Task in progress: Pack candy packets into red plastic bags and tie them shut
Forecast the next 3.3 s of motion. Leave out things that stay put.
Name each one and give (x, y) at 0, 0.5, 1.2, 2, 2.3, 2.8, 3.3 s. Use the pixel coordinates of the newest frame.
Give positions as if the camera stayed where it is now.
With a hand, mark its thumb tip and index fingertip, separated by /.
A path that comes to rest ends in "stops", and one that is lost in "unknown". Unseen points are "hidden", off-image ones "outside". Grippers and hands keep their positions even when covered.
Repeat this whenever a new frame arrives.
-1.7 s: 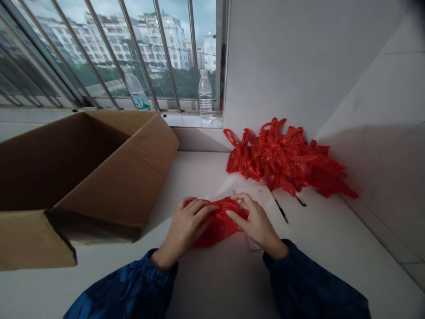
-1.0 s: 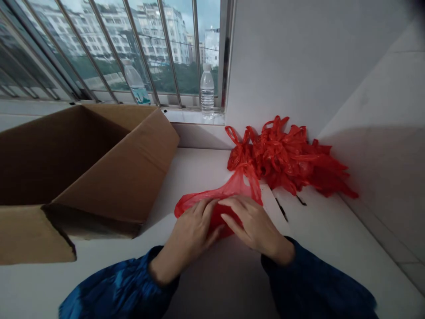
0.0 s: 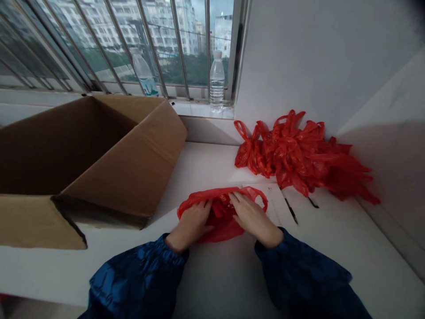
red plastic bag: (221, 215) (223, 207) (221, 208) (214, 202) (215, 206) (219, 203) (219, 205)
red and gold candy packet with cartoon couple: hidden (222, 198) (226, 202) (238, 205) (250, 199) (220, 200) (220, 200)
left hand: (212, 221)/(215, 200) (211, 201)/(217, 194) (219, 205)/(216, 214) (223, 217)/(222, 222) (210, 212)/(211, 210) (207, 203)/(201, 210) (187, 230)/(182, 208)
right hand: (236, 211)/(226, 198) (236, 200)/(229, 185) (235, 192)/(231, 194) (243, 185)/(239, 187) (253, 184)/(249, 184) (257, 186)/(251, 183) (267, 196)/(269, 196)

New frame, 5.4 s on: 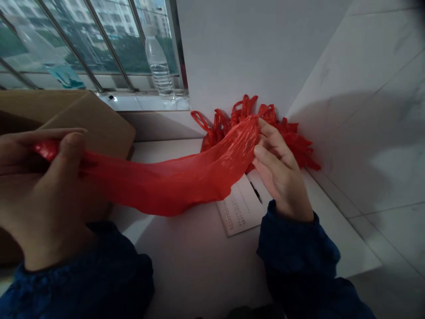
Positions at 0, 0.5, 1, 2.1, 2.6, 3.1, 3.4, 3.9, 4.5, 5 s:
red plastic bag: (174, 184) (177, 182) (183, 194) (185, 205) (189, 205) (183, 211) (185, 209) (180, 201) (182, 193) (189, 200)
right hand: (255, 146)/(255, 118) (244, 155)/(246, 117) (214, 174)/(226, 133) (197, 165)/(199, 147) unknown

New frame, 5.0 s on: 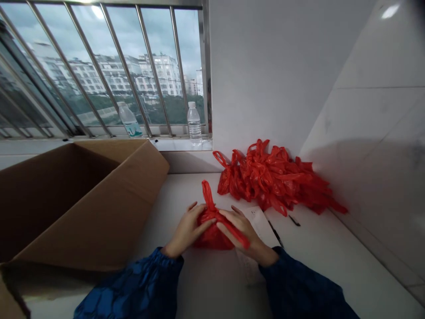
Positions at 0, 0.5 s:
red plastic bag: (212, 230) (212, 241)
left hand: (216, 222)/(215, 211) (212, 233)/(213, 217)
right hand: (219, 228)/(216, 212) (215, 236)/(214, 218)

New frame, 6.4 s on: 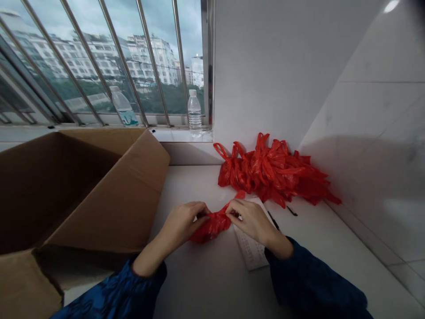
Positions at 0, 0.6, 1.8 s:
left hand: (206, 217)/(207, 219) (206, 221)/(208, 210) (189, 202)/(187, 204)
right hand: (231, 214)/(229, 217) (247, 213)/(243, 213) (249, 194)/(250, 197)

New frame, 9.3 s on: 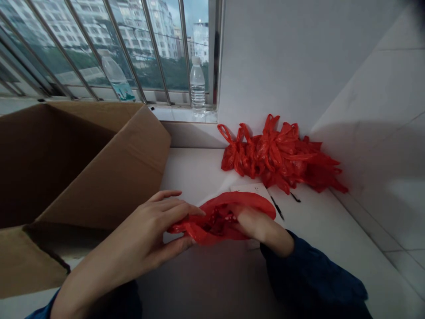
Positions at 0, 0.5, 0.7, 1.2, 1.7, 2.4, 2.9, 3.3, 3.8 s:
red plastic bag: (219, 220) (222, 216) (221, 218) (225, 220) (227, 225) (229, 224) (230, 224) (224, 221) (224, 225)
dark red foil candy packet: hidden hidden hidden (224, 220) (221, 209) (225, 207) (226, 210) (234, 209) hidden
left hand: (195, 238)/(205, 219) (199, 240)/(204, 223) (200, 258)/(205, 224) (219, 232)/(211, 227) (221, 215)/(211, 226) (224, 214)/(217, 227) (225, 220)/(212, 231) (220, 228)/(204, 241) (211, 270)/(194, 283)

